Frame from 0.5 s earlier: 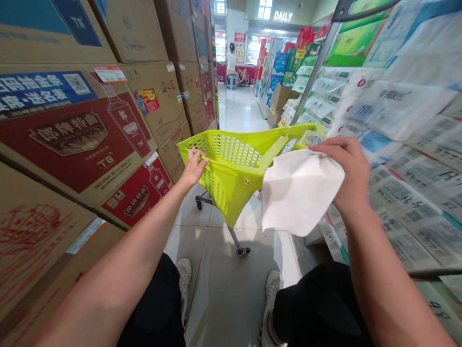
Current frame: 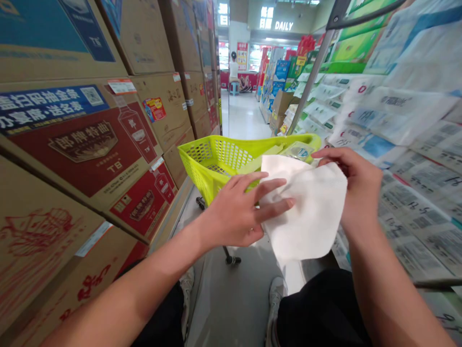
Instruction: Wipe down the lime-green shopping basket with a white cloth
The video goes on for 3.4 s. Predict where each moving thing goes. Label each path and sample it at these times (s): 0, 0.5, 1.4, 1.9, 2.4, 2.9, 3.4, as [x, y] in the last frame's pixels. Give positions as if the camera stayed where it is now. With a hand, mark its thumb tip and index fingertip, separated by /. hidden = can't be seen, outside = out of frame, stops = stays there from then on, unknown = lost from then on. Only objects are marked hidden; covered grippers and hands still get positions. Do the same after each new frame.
lime-green shopping basket cart: [231, 166] [229, 149] [221, 175] [227, 162] [219, 154] [209, 156] [214, 169]
white cloth: [305, 207] [253, 201] [269, 117] [274, 160] [237, 173] [251, 159] [270, 164]
left hand: [262, 218]/[285, 205] [250, 164]/[227, 186] [211, 113]/[202, 123] [241, 185]/[229, 189] [206, 174]/[199, 190] [192, 170]/[185, 185] [167, 162]/[165, 185]
right hand: [316, 170]/[311, 161] [328, 159]/[319, 148] [302, 98]/[306, 85] [304, 131]/[302, 105] [229, 176]/[229, 160] [238, 169]/[236, 152] [288, 153]/[278, 153]

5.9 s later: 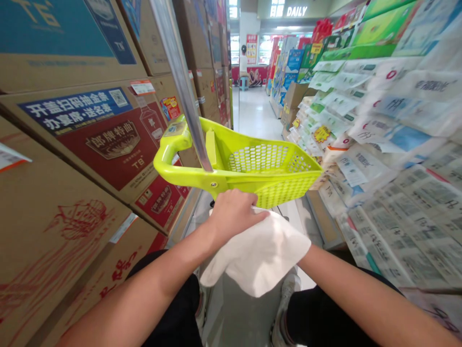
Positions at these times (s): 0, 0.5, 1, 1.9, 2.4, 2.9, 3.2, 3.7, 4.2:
lime-green shopping basket cart: [249, 169] [250, 165] [251, 160] [243, 157] [240, 161] [247, 172] [249, 171] [244, 166] [240, 169]
white cloth: [258, 251] [251, 216] [245, 184] [247, 189] [251, 191] [271, 187] [286, 187] [255, 183] [273, 184]
left hand: [265, 212]/[250, 212] [210, 173]/[191, 142] [226, 174]/[216, 144] [218, 179]/[223, 169] [223, 178]/[227, 171] [219, 179]/[222, 167] [212, 173]/[212, 161] [222, 178]/[219, 158] [208, 168]/[199, 142]

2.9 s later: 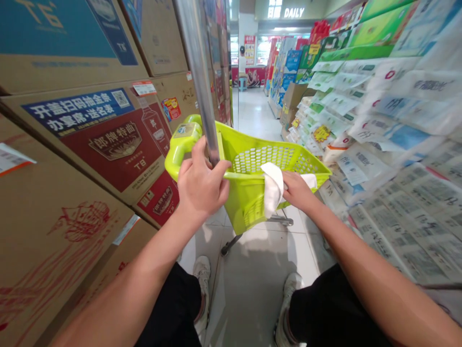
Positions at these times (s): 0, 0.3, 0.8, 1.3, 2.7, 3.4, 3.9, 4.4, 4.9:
lime-green shopping basket cart: [251, 172] [252, 171] [248, 166] [244, 169] [252, 165] stops
white cloth: [274, 186] [289, 186] [259, 183] [275, 183] [256, 223] [249, 216] [268, 204] [275, 209] [267, 206]
left hand: [224, 179]/[227, 167] [217, 173]/[217, 161] [226, 178]/[223, 158] [213, 168]/[204, 142] [229, 184]/[217, 157] [238, 191]/[229, 173] [236, 194]/[236, 182] [233, 200]/[234, 179] [225, 192]/[237, 179]
right hand: [278, 186]/[272, 182] [291, 184]/[287, 179] [257, 178]/[255, 178] [276, 179]/[277, 180] [251, 212]/[251, 198] [255, 207]/[253, 199] [294, 180]/[293, 173] [243, 222]/[250, 216] [258, 211]/[271, 207]

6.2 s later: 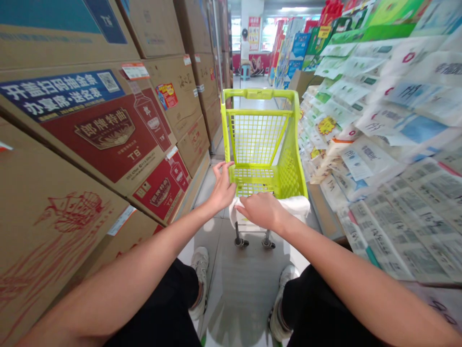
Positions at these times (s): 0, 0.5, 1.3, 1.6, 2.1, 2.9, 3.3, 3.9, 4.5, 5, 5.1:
white cloth: [278, 207] [261, 200] [258, 199] [274, 213] [262, 209] [258, 204] [252, 205] [266, 196] [277, 186] [267, 185] [265, 187]
left hand: [232, 185]/[234, 165] [221, 183]/[232, 171] [217, 178]/[230, 172] [237, 186]/[250, 181] [226, 185]/[239, 180] [225, 179]/[232, 172] [236, 179]/[237, 176] [258, 196]/[255, 195] [255, 202]/[242, 201] [237, 198]/[228, 202] [231, 199]/[223, 203]
right hand: [235, 206]/[245, 206] [246, 206]/[255, 205] [245, 205]/[252, 203] [235, 207]/[245, 205] [245, 211]/[253, 210] [256, 201]/[265, 199] [268, 194]/[276, 197] [281, 158]/[283, 161] [259, 201]/[266, 199] [246, 201]/[252, 203] [248, 200]/[255, 197]

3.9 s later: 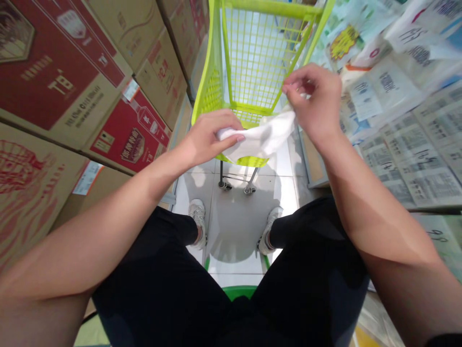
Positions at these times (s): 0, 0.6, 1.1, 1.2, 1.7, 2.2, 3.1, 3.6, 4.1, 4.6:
lime-green shopping basket cart: [256, 72] [253, 74] [247, 75] [245, 76] [243, 74] [248, 69] [245, 84] [241, 72] [251, 62] [265, 63]
white cloth: [258, 138] [272, 124] [260, 126] [257, 128] [248, 135] [254, 124] [287, 102] [270, 100] [259, 102] [276, 106]
left hand: [248, 135]/[244, 137] [244, 146]/[230, 148] [223, 144]/[213, 150] [215, 145]/[207, 151] [215, 144]/[203, 150] [233, 143]/[225, 136] [240, 184]/[230, 180] [232, 164]/[238, 159] [214, 142]/[217, 142] [232, 144]/[223, 148]
right hand: [282, 78]/[284, 86] [249, 144]/[258, 145] [234, 146]/[241, 151] [237, 145]/[245, 143] [231, 151]/[237, 148] [236, 137]/[239, 140] [270, 105]/[278, 116] [249, 106]/[261, 121] [217, 119]/[221, 125] [243, 113]/[243, 117]

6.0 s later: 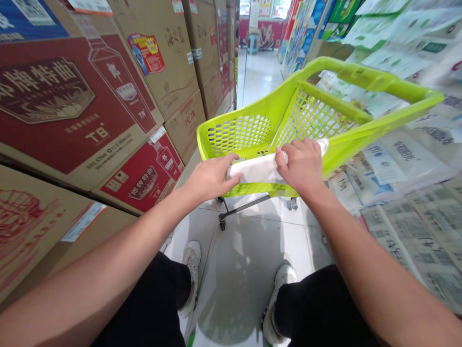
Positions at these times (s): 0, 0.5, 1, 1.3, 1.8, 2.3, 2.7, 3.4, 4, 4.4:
lime-green shopping basket cart: [282, 130] [285, 132] [288, 131] [287, 133] [284, 135] [280, 138] [280, 148] [283, 162] [317, 143] [365, 111]
white cloth: [267, 168] [296, 158] [279, 156] [332, 147] [342, 146] [348, 142] [376, 140] [457, 196] [333, 255] [320, 192]
left hand: [240, 173]/[238, 162] [241, 167]/[230, 175] [237, 152]/[229, 165] [240, 156]/[231, 171] [223, 146]/[224, 153] [225, 154]/[229, 153] [217, 144]/[219, 149] [220, 134]/[214, 130] [247, 127]/[259, 123] [300, 182]/[294, 164]
right hand: [277, 151]/[278, 159] [282, 157]/[282, 160] [262, 164]/[263, 151] [285, 154]/[289, 147] [299, 146]/[301, 141] [314, 141]/[315, 140] [408, 132]/[410, 125] outside [353, 292]/[313, 260] [302, 200]/[288, 154]

